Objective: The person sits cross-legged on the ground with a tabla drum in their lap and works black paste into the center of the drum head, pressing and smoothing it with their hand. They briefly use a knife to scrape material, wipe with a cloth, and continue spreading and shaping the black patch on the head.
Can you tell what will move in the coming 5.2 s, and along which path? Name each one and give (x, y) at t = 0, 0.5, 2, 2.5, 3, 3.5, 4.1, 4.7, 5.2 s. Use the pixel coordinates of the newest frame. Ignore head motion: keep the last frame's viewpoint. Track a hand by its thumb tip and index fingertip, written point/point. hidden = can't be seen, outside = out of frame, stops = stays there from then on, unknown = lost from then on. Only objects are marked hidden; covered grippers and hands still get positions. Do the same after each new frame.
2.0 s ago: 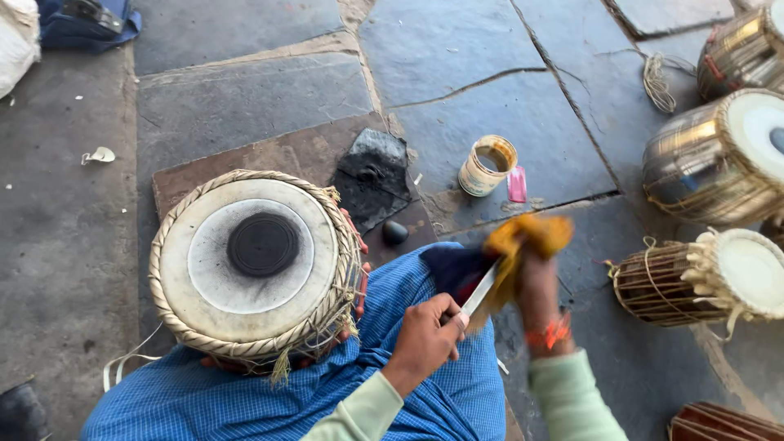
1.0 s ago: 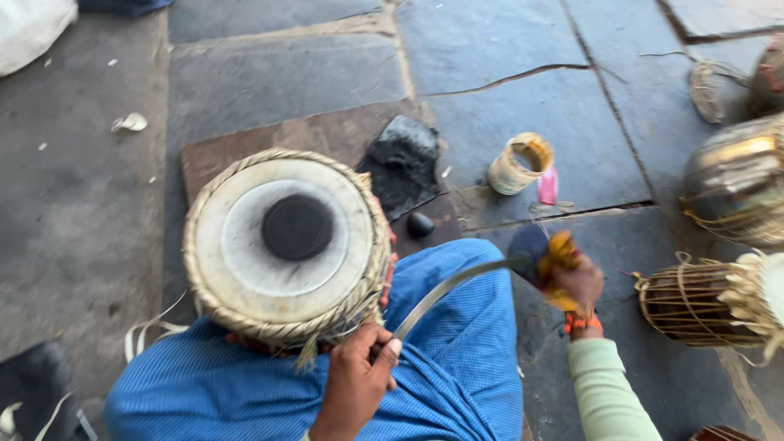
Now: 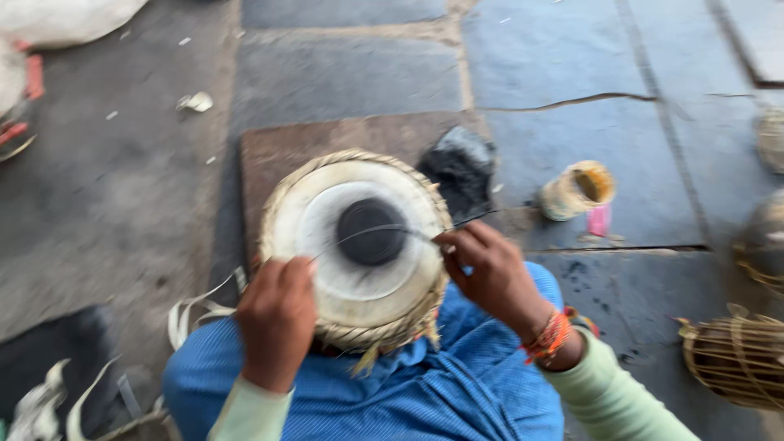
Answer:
thin flexible metal blade: (374, 228) (371, 216) (362, 215) (482, 186) (460, 204) (373, 204) (344, 195) (473, 171) (440, 175)
black paste-stained sheet: (459, 173) (459, 173) (459, 173) (459, 173) (459, 173) (446, 184) (436, 189) (441, 175) (441, 175)
left hand: (311, 271)/(307, 265) (307, 255)/(332, 222) (324, 279)/(325, 260) (450, 277)/(451, 273) (442, 289)/(442, 279) (374, 289)/(371, 276) (354, 285)/(347, 270) (397, 293)/(378, 313) (303, 197)/(282, 167)
right hand: (457, 261)/(451, 249) (419, 256)/(415, 231) (485, 228)/(497, 200) (473, 240)/(471, 238) (489, 182)/(488, 178) (461, 170)/(468, 168) (473, 213)/(462, 205) (459, 189)/(467, 174) (384, 266)/(372, 218)

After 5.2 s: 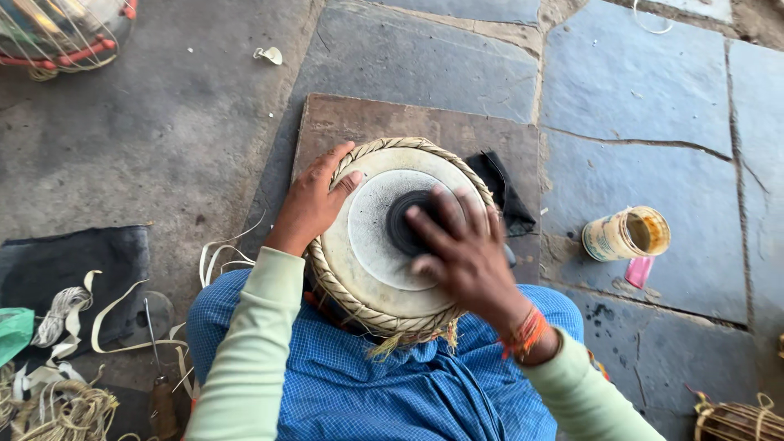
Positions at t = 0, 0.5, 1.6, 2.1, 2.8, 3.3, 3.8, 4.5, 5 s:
tabla drum with braided rim and black center: (404, 233) (406, 233) (410, 230) (414, 238) (416, 236) (417, 238) stops
left hand: (361, 174)/(347, 140) (354, 176)/(347, 146) (370, 176)/(362, 141) (374, 185)/(366, 148) (371, 187)/(353, 153) (383, 191)/(372, 145) (377, 197)/(355, 154) (380, 195)/(368, 147) (380, 192)/(350, 154)
right hand: (423, 262)/(423, 212) (413, 275)/(418, 225) (423, 273)/(426, 220) (393, 277)/(391, 228) (404, 283)/(408, 234) (400, 282)/(397, 231) (404, 272)/(404, 223) (400, 287)/(402, 241) (415, 281)/(416, 234)

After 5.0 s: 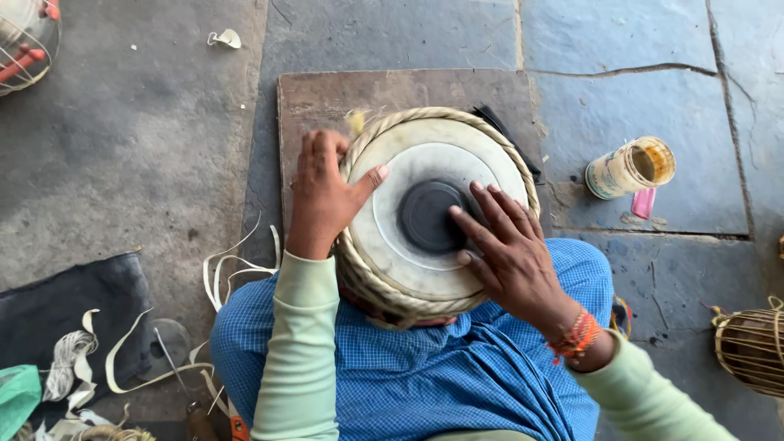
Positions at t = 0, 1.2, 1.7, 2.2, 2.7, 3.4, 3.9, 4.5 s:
left hand: (387, 169)/(347, 133) (394, 177)/(368, 124) (392, 171)/(355, 109) (390, 176)/(361, 126) (379, 176)/(334, 142) (391, 180)/(358, 120) (380, 176)/(343, 135) (391, 177)/(361, 122)
right hand: (447, 257)/(439, 208) (436, 259)/(432, 210) (437, 289)/(422, 233) (431, 283)/(427, 225) (458, 249)/(462, 193) (448, 265)/(445, 211) (451, 257)/(458, 200) (452, 245)/(451, 191)

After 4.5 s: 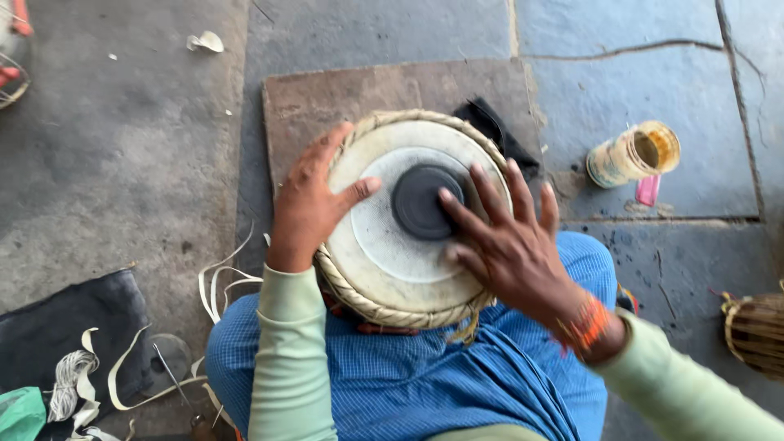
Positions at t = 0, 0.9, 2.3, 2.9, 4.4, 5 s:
left hand: (380, 183)/(346, 127) (377, 181)/(339, 128) (369, 176)/(344, 124) (359, 175)/(315, 138) (367, 174)/(344, 126) (374, 172)/(355, 122)
right hand: (446, 249)/(443, 194) (436, 266)/(433, 211) (412, 263)/(399, 208) (413, 245)/(404, 189) (421, 266)/(422, 204) (413, 288)/(406, 227)

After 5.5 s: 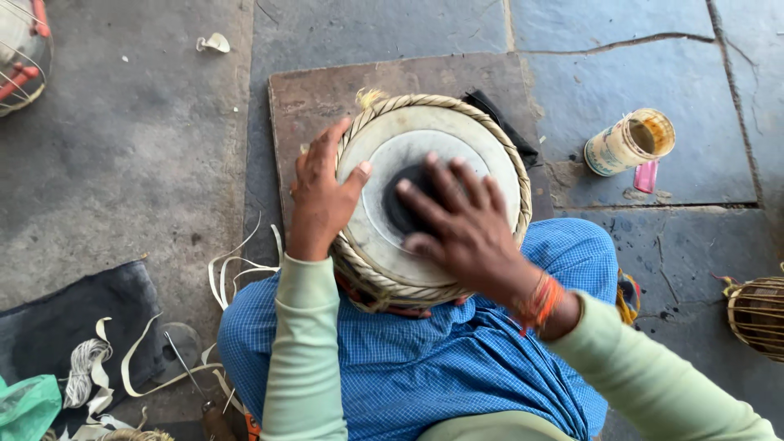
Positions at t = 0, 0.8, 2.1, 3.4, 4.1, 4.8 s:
tabla drum with braided rim and black center: (429, 201) (428, 203) (425, 197) (413, 197) (407, 198) (412, 209)
left hand: (370, 167)/(346, 118) (370, 173)/(341, 126) (368, 160)/(347, 114) (351, 156)/(335, 113) (328, 156)/(319, 126) (301, 180)/(314, 161)
right hand: (415, 253)/(412, 195) (430, 260)/(427, 203) (429, 262)/(429, 198) (420, 257)/(439, 190) (411, 239)/(443, 164) (390, 123)/(375, 69)

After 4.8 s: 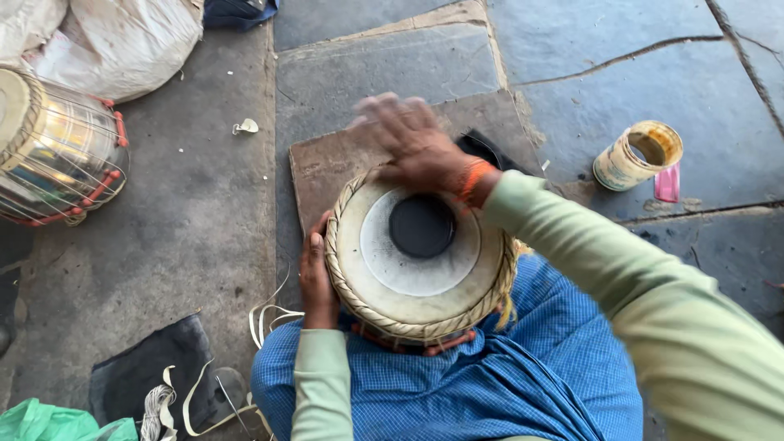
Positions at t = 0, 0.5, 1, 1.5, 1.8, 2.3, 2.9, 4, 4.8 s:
tabla drum with braided rim and black center: (419, 249) (409, 255) (418, 255) (410, 252) (412, 250) (406, 248) (389, 249) (417, 246) (405, 239)
yellow, red and navy cloth: (653, 315) (653, 315) (653, 315) (653, 315) (653, 315) (653, 315) (636, 331) (643, 355) (642, 319)
left hand: (316, 236)/(328, 217) (319, 251)/(315, 229) (326, 251)/(317, 231) (321, 245)/(316, 225) (324, 244)/(316, 224) (319, 245)/(312, 227) (312, 245)/(308, 229) (503, 278)/(506, 220) (420, 240)/(379, 192)
right hand: (380, 180)/(362, 138) (611, 137)/(607, 115) (602, 149)/(624, 151) (608, 128)/(611, 125) (618, 140)/(629, 134) (693, 170)/(706, 173) (622, 320)/(623, 308) (624, 302)/(631, 325) (630, 284)/(622, 275)

